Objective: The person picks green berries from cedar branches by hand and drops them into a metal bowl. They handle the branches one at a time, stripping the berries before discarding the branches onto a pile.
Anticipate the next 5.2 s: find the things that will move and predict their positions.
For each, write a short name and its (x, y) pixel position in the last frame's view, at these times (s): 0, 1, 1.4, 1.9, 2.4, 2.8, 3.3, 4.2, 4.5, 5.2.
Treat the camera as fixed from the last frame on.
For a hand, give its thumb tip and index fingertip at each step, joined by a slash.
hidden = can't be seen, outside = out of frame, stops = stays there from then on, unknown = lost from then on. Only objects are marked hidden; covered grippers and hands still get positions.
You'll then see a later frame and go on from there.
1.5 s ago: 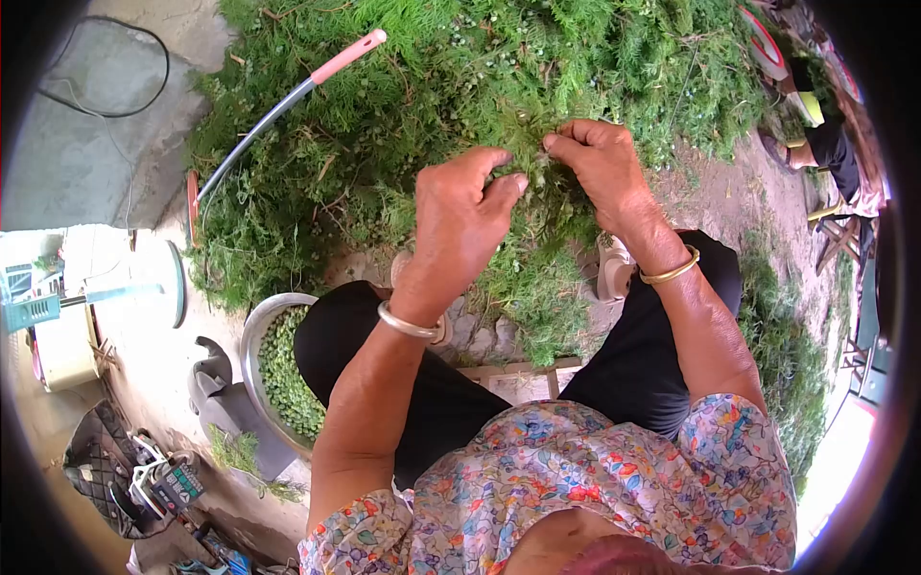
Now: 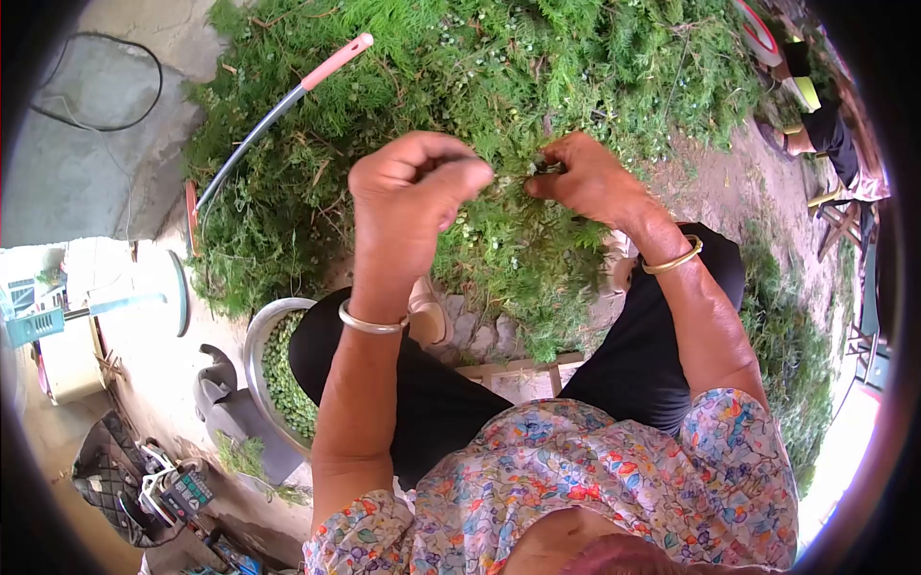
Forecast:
leafy cedar branch: (530, 208) (531, 213) (535, 210) (542, 225) (540, 235) (537, 233) (538, 205) (532, 205) (535, 197) (557, 199)
handful of green berries: hidden hidden hidden hidden hidden hidden (445, 204) (473, 231) (438, 237) hidden
left hand: (478, 167)/(473, 160) (480, 191)/(492, 171) (469, 151)/(475, 164) (520, 194)/(525, 159) (507, 191)/(507, 176) (511, 193)/(510, 178) (450, 157)/(465, 165) (498, 210)/(490, 208) (461, 211)/(467, 208) (235, 376)/(219, 371)
right hand: (534, 188)/(540, 177) (527, 187)/(539, 178) (527, 192)/(542, 186) (529, 198)/(537, 187) (536, 214)/(537, 199) (534, 209)/(538, 199) (546, 176)/(551, 157) (537, 178)/(535, 163) (536, 165)/(545, 162) (583, 156)/(554, 140)

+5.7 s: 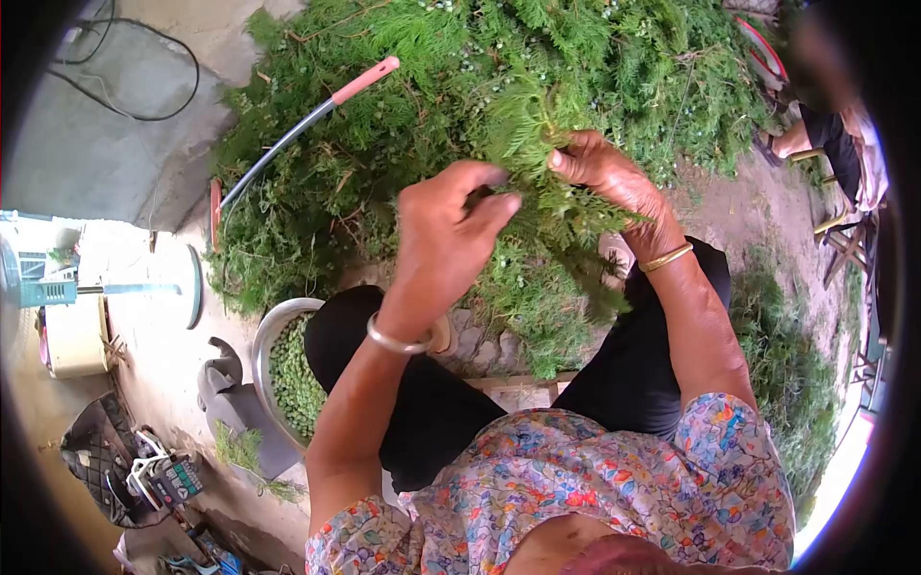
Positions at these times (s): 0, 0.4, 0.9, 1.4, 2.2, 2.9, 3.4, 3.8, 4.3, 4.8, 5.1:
leafy cedar branch: (550, 194) (531, 198) (526, 190) (518, 189) (532, 192) (527, 187) (528, 187) (530, 189) (570, 168) (541, 160) (531, 159)
handful of green berries: hidden hidden (419, 169) hidden hidden (510, 230) (512, 229) (513, 227) (370, 232) hidden hidden
left hand: (496, 193)/(499, 178) (486, 170)/(491, 160) (407, 154)/(418, 148) (511, 195)/(502, 197) (490, 187)/(500, 187) (534, 195)/(529, 203) (527, 200)/(526, 201) (523, 199)/(527, 208) (361, 202)/(382, 191) (261, 384)/(252, 386) (283, 308)/(288, 308)
right hand: (540, 154)/(534, 166) (515, 170)/(523, 183) (512, 158)/(530, 167) (511, 162)/(522, 167) (538, 145)/(542, 149) (523, 158)/(544, 172) (529, 154)/(549, 167) (528, 158)/(548, 171) (586, 112)/(571, 113) (588, 123)/(556, 119) (575, 115)/(546, 118)

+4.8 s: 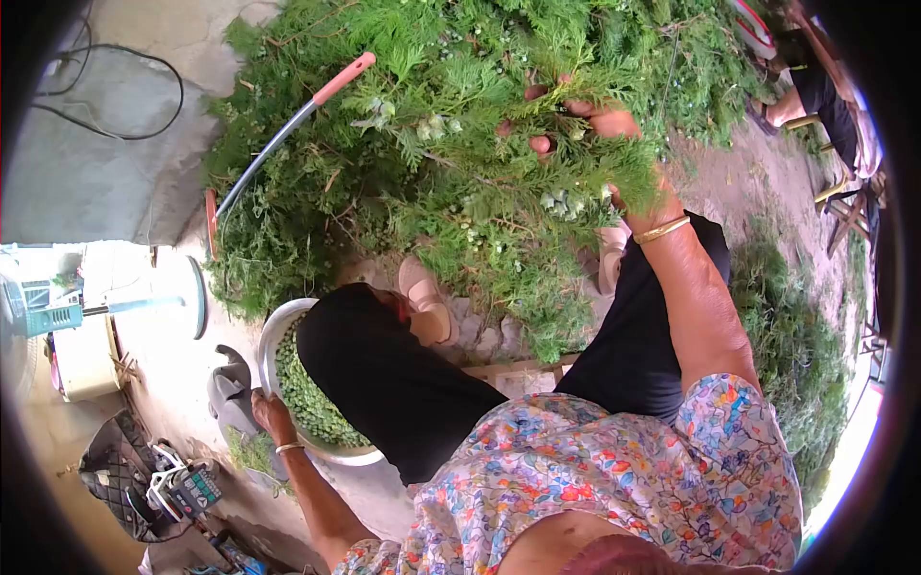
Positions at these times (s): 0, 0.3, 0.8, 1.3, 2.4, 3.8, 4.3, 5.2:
leafy cedar branch: (518, 141) (506, 141) (502, 134) (529, 124) (570, 117) (550, 134) (534, 131) (484, 155)
handful of green berries: hidden hidden hidden hidden (635, 226) (528, 258) hidden hidden
left hand: (267, 387)/(259, 389) (276, 311)/(282, 310) (530, 171)/(519, 150) (579, 216)/(578, 203) (643, 230)/(643, 207) (509, 212)/(539, 225) (490, 160)/(489, 160) (490, 124)/(474, 108)
right hand: (563, 99)/(530, 98) (547, 92)/(518, 98) (523, 88)/(501, 107) (570, 82)/(552, 83) (608, 77)/(595, 83) (631, 94)/(597, 81) (616, 82)/(549, 88) (535, 150)/(546, 94)

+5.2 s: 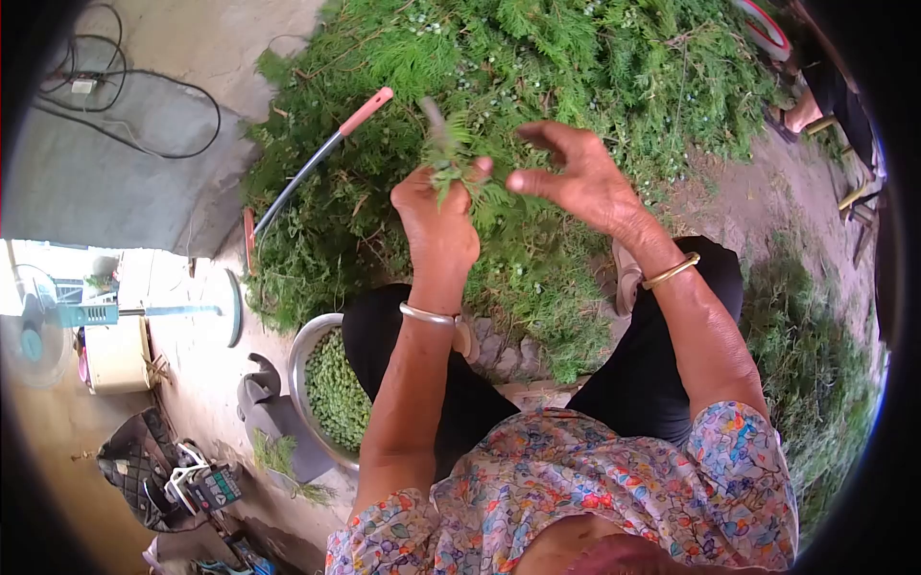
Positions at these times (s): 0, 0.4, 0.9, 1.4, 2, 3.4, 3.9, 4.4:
leafy cedar branch: (472, 187) (519, 187) (528, 225) (524, 213) (528, 191) (519, 192) (525, 192) (536, 187)
handful of green berries: hidden hidden hidden hidden (505, 239) hidden hidden (532, 235)
left hand: (475, 158)/(462, 144) (527, 189)/(519, 180) (521, 208)/(522, 200) (504, 178)/(506, 183) (501, 202)/(519, 214) (542, 209)/(535, 211) (536, 207)/(528, 207) (538, 239)/(552, 231)
right hand: (517, 180)/(532, 125) (498, 152)/(506, 141) (493, 169)/(494, 169) (516, 136)/(510, 142) (551, 110)/(539, 115) (526, 125)/(523, 125) (535, 126)/(536, 132) (548, 120)/(550, 126)

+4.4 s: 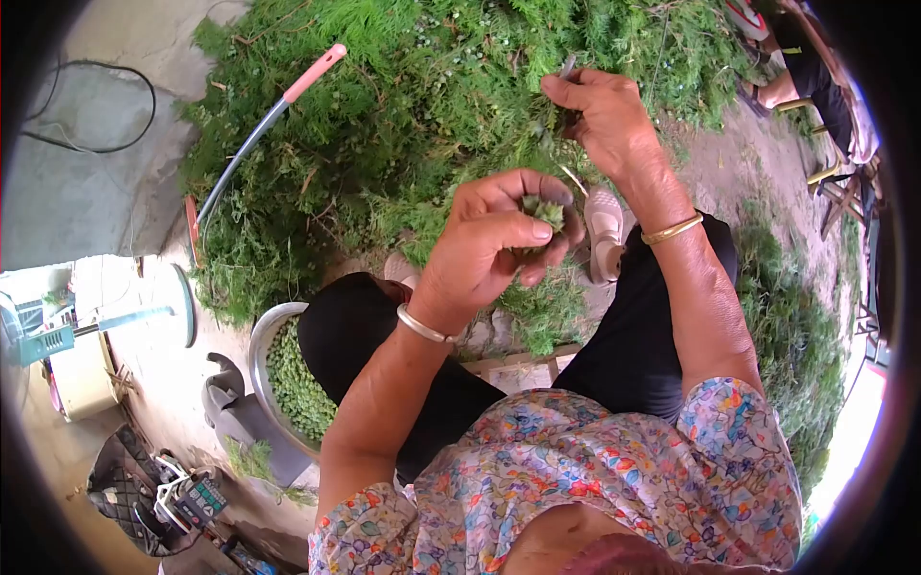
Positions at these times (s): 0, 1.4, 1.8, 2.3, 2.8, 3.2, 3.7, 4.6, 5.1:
leafy cedar branch: (530, 155) (521, 191) (519, 191) (519, 190) (514, 153) (486, 158) (496, 181) (524, 191) (559, 168)
handful of green berries: (544, 217) (502, 185) (510, 189) (508, 186) (514, 206) (260, 356) hidden hidden hidden
left hand: (553, 222)/(567, 211) (510, 145)/(496, 150) (506, 155)/(507, 155) (512, 156)/(504, 152) (525, 186)/(525, 170) (247, 328)/(242, 308) (271, 412)/(256, 405) (381, 296)/(375, 273) (567, 153)/(562, 151)
right hand: (548, 78)/(548, 85) (515, 113)/(517, 124) (514, 116)/(514, 123) (513, 116)/(514, 118) (549, 79)/(542, 85) (592, 50)/(570, 49) (584, 54)/(561, 53) (565, 84)/(560, 93) (555, 103)/(548, 116)

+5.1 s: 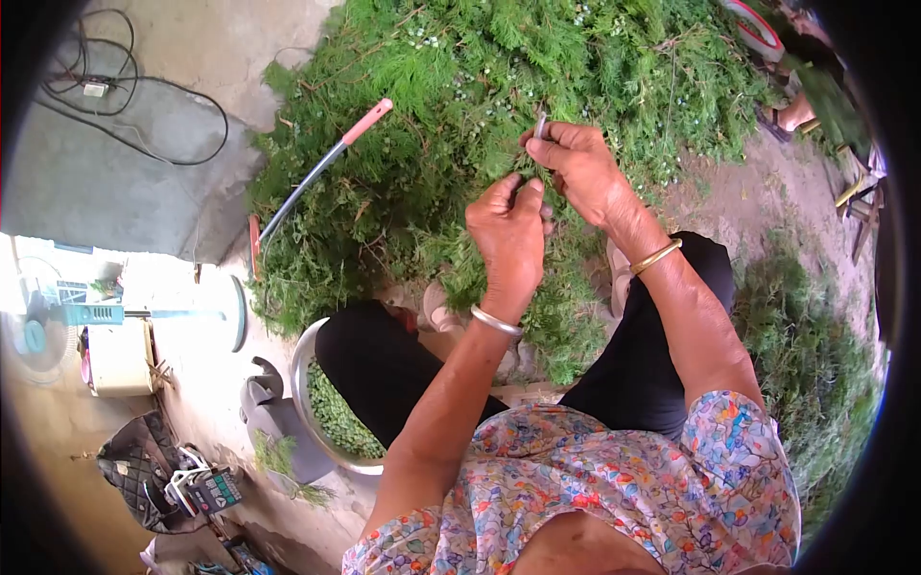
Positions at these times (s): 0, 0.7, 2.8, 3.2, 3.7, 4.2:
leafy cedar branch: (535, 194) (526, 210) (566, 221) (563, 240) (548, 235) (541, 233)
left hand: (537, 182)/(537, 181) (284, 348)/(269, 332) (467, 307)/(473, 303) (449, 339)/(460, 327) (557, 314)/(556, 311) (535, 300)/(543, 315)
right hand: (528, 144)/(526, 154) (605, 102)/(586, 102) (623, 103)/(609, 103) (599, 103)/(584, 106) (589, 109)/(575, 112) (590, 111)/(576, 114)

